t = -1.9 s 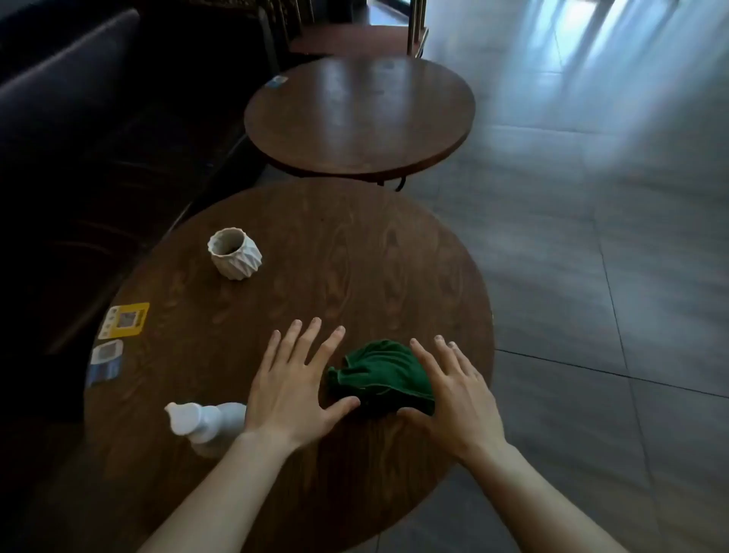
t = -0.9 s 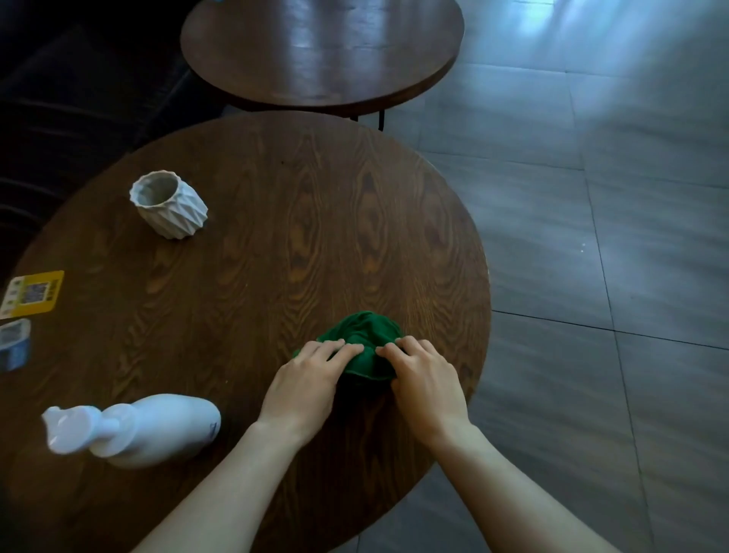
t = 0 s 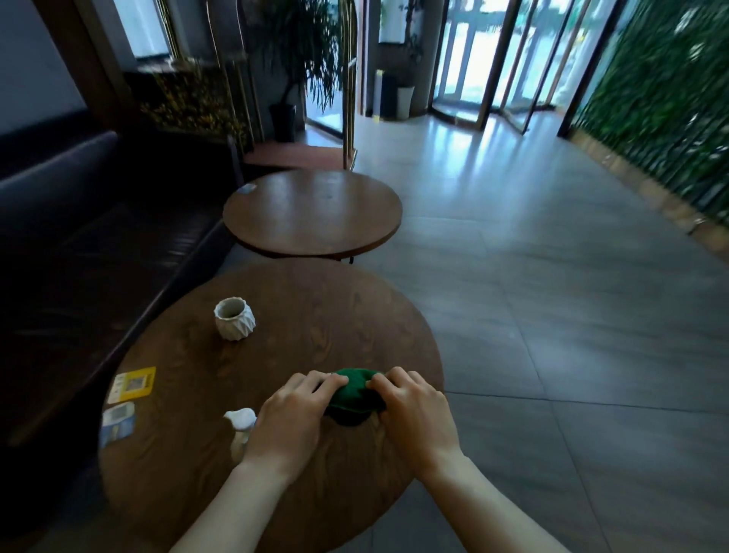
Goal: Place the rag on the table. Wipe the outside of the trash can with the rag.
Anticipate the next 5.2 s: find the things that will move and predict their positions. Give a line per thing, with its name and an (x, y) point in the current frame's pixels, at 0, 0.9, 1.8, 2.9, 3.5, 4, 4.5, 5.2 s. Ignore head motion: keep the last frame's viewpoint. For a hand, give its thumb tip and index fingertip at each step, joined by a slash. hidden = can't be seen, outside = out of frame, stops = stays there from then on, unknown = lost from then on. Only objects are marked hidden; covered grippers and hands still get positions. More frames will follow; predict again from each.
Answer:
green rag: (354, 396) hidden hidden outside outside outside outside outside

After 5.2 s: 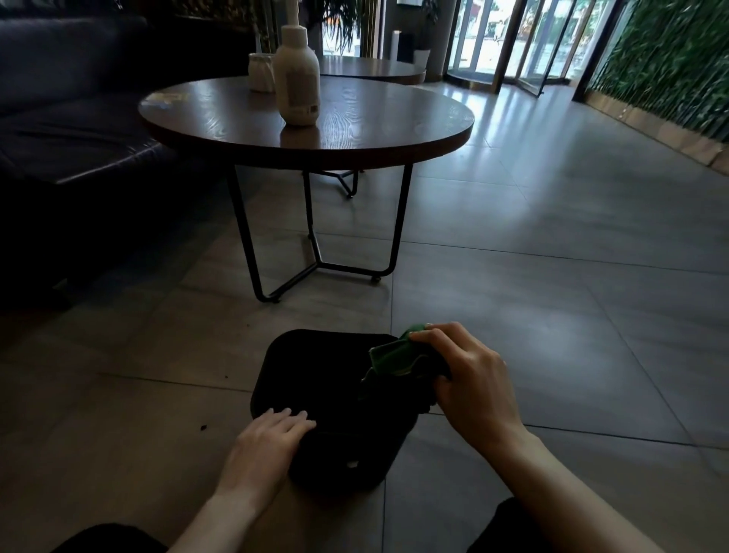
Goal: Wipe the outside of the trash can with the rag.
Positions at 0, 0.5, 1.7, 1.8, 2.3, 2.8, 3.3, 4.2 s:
green rag: (404, 365) (418, 362) (359, 400) (359, 417) (375, 375) (386, 368) (372, 419) (383, 455)
black trash can: (336, 408) (339, 437) (335, 436) (335, 437) (337, 438) stops
left hand: (296, 442)/(320, 417) (322, 420)/(332, 409) (303, 385)/(312, 343) (303, 385)/(311, 344) (304, 389)/(314, 347) (305, 388)/(316, 348) stops
right hand: (433, 365)/(416, 338) (451, 364)/(432, 332) (332, 451)/(332, 414) (334, 472)/(325, 448) (372, 402)/(364, 374) (380, 408)/(365, 393) (370, 469)/(351, 463) (394, 510)/(363, 452)

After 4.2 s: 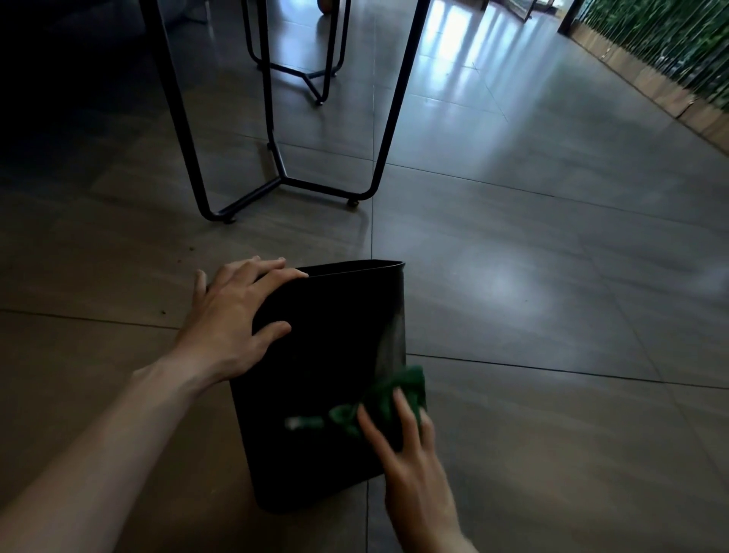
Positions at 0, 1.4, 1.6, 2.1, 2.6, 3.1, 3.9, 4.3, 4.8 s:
green rag: (382, 407) (384, 306) (345, 402) (304, 420) (379, 334) (427, 358) (372, 363) (369, 286) (462, 348)
left hand: (288, 322)/(302, 266) (290, 329)/(308, 271) (290, 328)/(308, 272) (295, 325)/(321, 276) (291, 317)/(310, 264) (295, 319)/(314, 267) (294, 319)/(315, 266) (291, 318)/(316, 267) (292, 329)/(317, 280)
right hand: (393, 469)/(359, 405) (372, 349)/(367, 302) (310, 495)/(296, 451) (288, 497)/(273, 486) (366, 387)/(350, 364) (417, 399)/(410, 380) (346, 415)/(333, 392) (343, 334)/(337, 301) (464, 334)/(476, 320)

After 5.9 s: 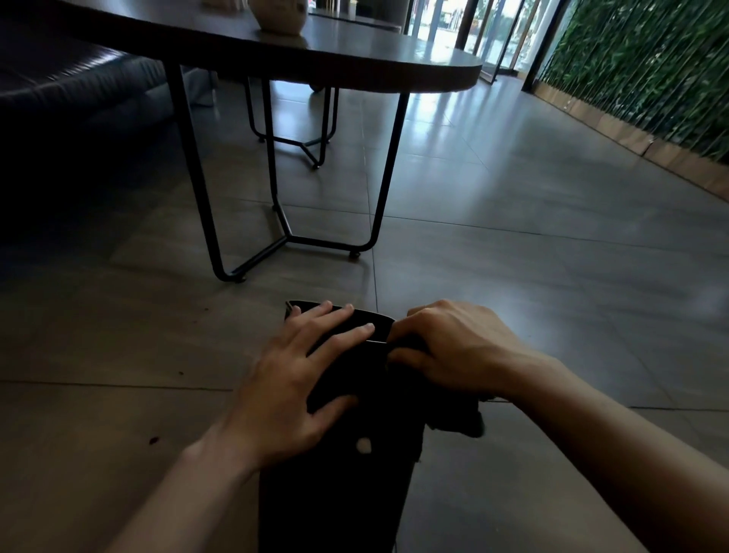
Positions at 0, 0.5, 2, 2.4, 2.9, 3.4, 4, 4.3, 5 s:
green rag: (447, 399) (357, 343) (350, 387) (339, 530) (341, 448) (343, 372) (342, 388) (347, 389) (343, 332)
black trash can: (339, 439) (325, 443) (317, 443) (316, 442) (317, 437) (320, 441) (317, 439) (317, 443) (317, 446)
left hand: (359, 395)/(369, 321) (293, 364)/(327, 304) (292, 363)/(307, 306) (289, 362)/(303, 303) (289, 357)/(304, 299) (291, 358)/(314, 300) (291, 356)/(307, 299) (292, 361)/(308, 303) (274, 365)/(312, 303)
right hand: (383, 344)/(377, 334) (322, 404)/(323, 373) (330, 450)/(312, 438) outside/(298, 532) (315, 509)/(286, 488) (307, 436)/(292, 393) (308, 460)/(284, 428) (317, 458)/(290, 433) (304, 370)/(307, 322)

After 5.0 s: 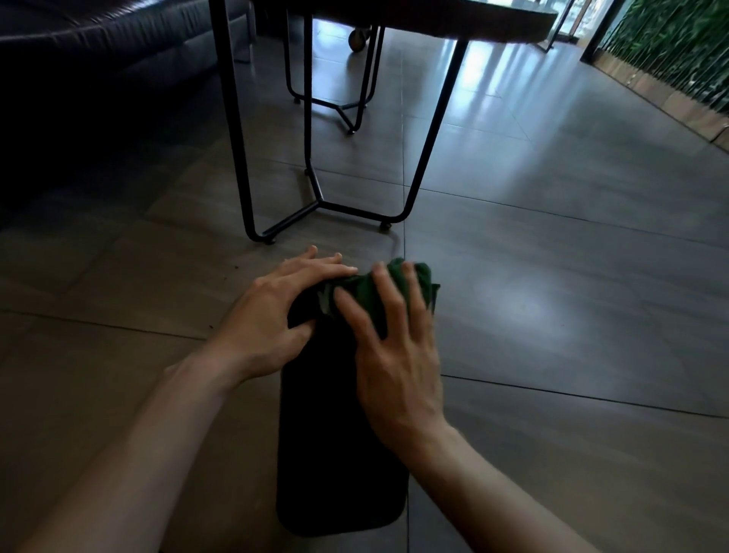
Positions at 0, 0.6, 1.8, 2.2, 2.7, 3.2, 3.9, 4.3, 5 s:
green rag: (383, 296) (383, 307) (380, 332) (398, 306) (399, 331) (406, 440) (473, 347) (469, 362) (409, 322)
black trash can: (349, 408) (348, 408) (347, 406) (351, 410) (353, 410) (349, 406) (337, 396) (341, 392) (388, 401)
left hand: (308, 324)/(353, 264) (322, 322)/(350, 264) (329, 327)/(354, 267) (334, 331)/(362, 270) (334, 330)/(358, 269) (321, 331)/(344, 270) (301, 345)/(330, 302) (297, 324)/(326, 285) (356, 352)/(374, 294)
right hand: (340, 331)/(346, 283) (347, 349)/(345, 307) (345, 379)/(339, 354) (374, 337)/(366, 313) (377, 367)/(370, 343) (394, 463)/(383, 465) (443, 320)/(418, 295) (422, 331)/(415, 321) (389, 302)/(395, 276)

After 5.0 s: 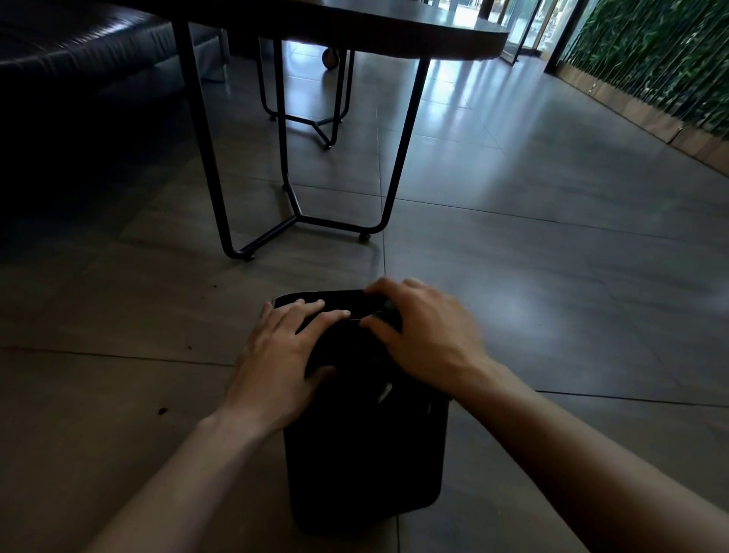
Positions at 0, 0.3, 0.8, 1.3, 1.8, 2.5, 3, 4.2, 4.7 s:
green rag: (382, 331) (377, 327) (401, 362) (397, 444) (364, 415) (360, 367) (380, 403) (393, 407) (403, 457)
left hand: (332, 364)/(347, 305) (320, 358)/(342, 303) (312, 361)/(348, 304) (307, 364)/(344, 306) (308, 363)/(344, 308) (309, 363)/(348, 315) (311, 368)/(346, 315) stops
right hand: (360, 312)/(366, 286) (372, 347)/(383, 319) (399, 398)/(380, 375) (389, 482)/(377, 483) (349, 459)/(336, 453) (341, 408)/(337, 401) (366, 442)/(356, 439) (388, 460)/(377, 456) (397, 494)/(379, 493)

